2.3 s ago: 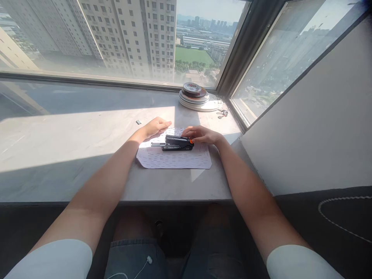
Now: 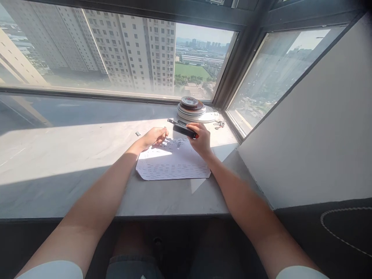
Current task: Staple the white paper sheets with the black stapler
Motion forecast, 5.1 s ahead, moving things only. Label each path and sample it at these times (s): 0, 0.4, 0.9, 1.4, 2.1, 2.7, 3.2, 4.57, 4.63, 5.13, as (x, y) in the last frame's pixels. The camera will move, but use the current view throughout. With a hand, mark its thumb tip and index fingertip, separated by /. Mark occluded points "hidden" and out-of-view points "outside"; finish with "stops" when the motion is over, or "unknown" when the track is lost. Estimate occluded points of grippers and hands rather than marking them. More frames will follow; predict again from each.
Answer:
black stapler: (185, 130) (176, 150) (177, 155) (177, 155) (177, 155) (176, 154) (182, 144) (185, 140) stops
small strip of staples: (138, 134) (138, 134) (138, 134) (138, 134) hidden hidden (169, 126) hidden hidden hidden
small strip of staples: hidden (168, 130) (173, 140) (177, 134) (201, 134) (206, 134) (206, 134) hidden hidden hidden
left hand: (168, 129)/(167, 137) (170, 132)/(169, 140) (175, 146)/(167, 149) (174, 141)/(171, 145) (146, 124)/(147, 125) (145, 131)/(143, 131) (164, 129)/(168, 130) (169, 140)/(171, 141) (168, 141)/(169, 141) (172, 139)/(173, 138)
right hand: (188, 133)/(184, 129) (177, 155)/(180, 152) (181, 139)/(174, 143) (184, 133)/(180, 136) (203, 136)/(201, 136) (184, 159)/(179, 152) (187, 149)/(186, 145) (189, 143)/(189, 140) stops

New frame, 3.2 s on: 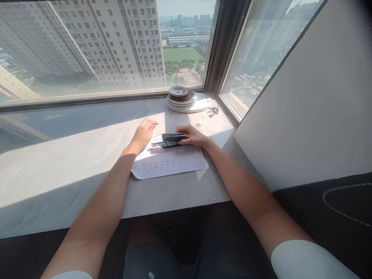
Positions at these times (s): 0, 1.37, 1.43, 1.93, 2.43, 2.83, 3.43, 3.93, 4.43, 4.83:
black stapler: (174, 139) (178, 134) (179, 134) (179, 134) (178, 132) (190, 118) (193, 119) (192, 125) (192, 129) (190, 130)
white handwritten paper sheets: (167, 157) (167, 157) (167, 157) (167, 157) (167, 157) (167, 155) (160, 145) (161, 149) (162, 154) (163, 154)
left hand: (154, 126)/(159, 126) (161, 138)/(164, 137) (160, 138)/(162, 138) (164, 136)/(164, 134) (162, 129)/(161, 130) (165, 138)/(167, 139) (151, 135)/(161, 130) (153, 138)/(163, 136) (157, 140)/(166, 140) (157, 139)/(166, 140)
right hand: (180, 144)/(178, 140) (181, 137)/(181, 134) (182, 137)/(182, 134) (178, 136)/(182, 134) (177, 130)/(182, 132) (191, 117)/(191, 118) (197, 122)/(194, 116) (192, 122)/(193, 126) (192, 120)/(197, 129) (189, 122)/(190, 129)

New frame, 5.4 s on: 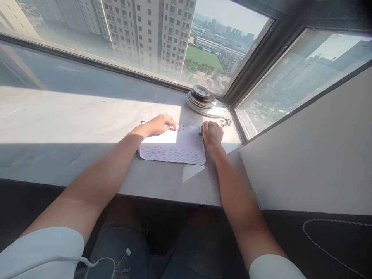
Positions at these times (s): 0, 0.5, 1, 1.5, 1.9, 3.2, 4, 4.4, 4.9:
black stapler: (202, 131) (202, 131) (210, 133) (205, 132) (210, 130) (208, 132) (182, 138) (186, 138) (208, 143)
white handwritten paper sheets: (173, 144) (173, 144) (173, 143) (174, 143) (176, 142) (176, 143) (172, 144) (174, 144) (196, 148)
left hand: (169, 128)/(177, 131) (169, 128)/(176, 132) (169, 127)/(176, 131) (168, 128)/(176, 131) (175, 130)/(179, 128) (173, 128)/(178, 129) (174, 128)/(178, 129) (168, 114)/(172, 116) (158, 108)/(161, 109)
right hand: (207, 123)/(206, 133) (203, 124)/(203, 134) (200, 126)/(199, 132) (207, 120)/(207, 129) (216, 118)/(213, 130) (225, 117)/(209, 128) (185, 120)/(184, 134) (183, 138)/(184, 134) (217, 126)/(209, 132)

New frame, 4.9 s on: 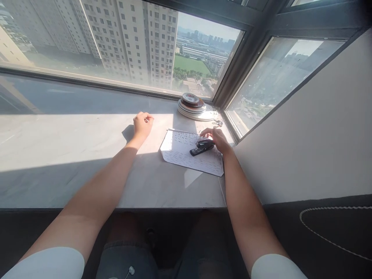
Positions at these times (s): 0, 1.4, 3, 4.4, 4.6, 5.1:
black stapler: (202, 147) (151, 155) (182, 154) (188, 141) stops
white handwritten paper sheets: (191, 153) (143, 163) (177, 162) stops
left hand: (151, 119)/(154, 120) (56, 114)/(69, 120) (173, 136)/(172, 139) (175, 118)/(180, 130) stops
right hand: (208, 130)/(202, 136) (154, 136)/(147, 134) (194, 128)/(192, 133) (195, 128)/(194, 135) (195, 128)/(195, 136) (195, 130)/(190, 135)

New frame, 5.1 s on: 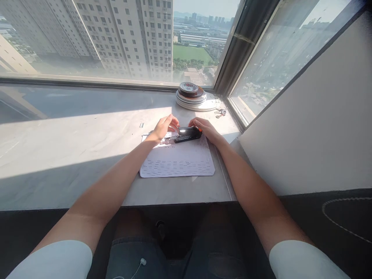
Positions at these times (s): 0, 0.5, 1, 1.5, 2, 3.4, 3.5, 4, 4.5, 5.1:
black stapler: (188, 134) (192, 122) (181, 122) (182, 122) (186, 127) (182, 147) stops
left hand: (173, 112)/(178, 124) (168, 111)/(173, 119) (164, 108)/(174, 121) (175, 115)/(172, 126) (176, 117)/(174, 124) (183, 126)/(181, 130) (183, 127)/(181, 130) (181, 129)/(181, 130) stops
right hand: (193, 121)/(190, 127) (191, 126)/(190, 119) (192, 124)/(180, 119) (190, 124)/(179, 121) (185, 132)/(188, 129) (182, 127)/(184, 128) (182, 127)/(184, 128) (182, 128)/(183, 129) stops

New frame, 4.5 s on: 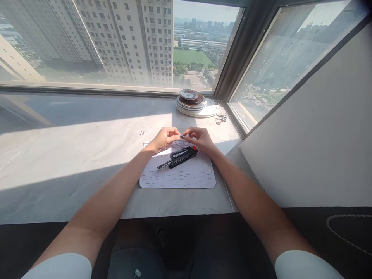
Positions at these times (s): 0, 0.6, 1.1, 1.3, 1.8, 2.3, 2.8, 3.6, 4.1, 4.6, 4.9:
small strip of staples: (182, 136) (183, 137) (183, 137) (183, 138) (183, 137) (183, 136) (183, 136) (183, 140) (184, 141) (199, 134) (201, 132)
left hand: (182, 138)/(179, 139) (183, 139)/(180, 138) (183, 139)/(182, 137) (183, 139)/(182, 137) (183, 138)/(182, 137) (183, 137)/(182, 137) (184, 140)/(183, 137) (183, 143)/(184, 141) (185, 142)/(183, 144) (178, 127)/(179, 130) (153, 124)/(155, 125)
right hand: (184, 139)/(183, 136) (184, 139)/(184, 136) (185, 139)/(186, 135) (185, 139)/(186, 135) (185, 138)/(185, 135) (185, 137)/(185, 135) (185, 140)/(185, 136) (184, 145)/(181, 138) (182, 146)/(180, 142) (198, 130)/(200, 127) (201, 130)/(204, 130)

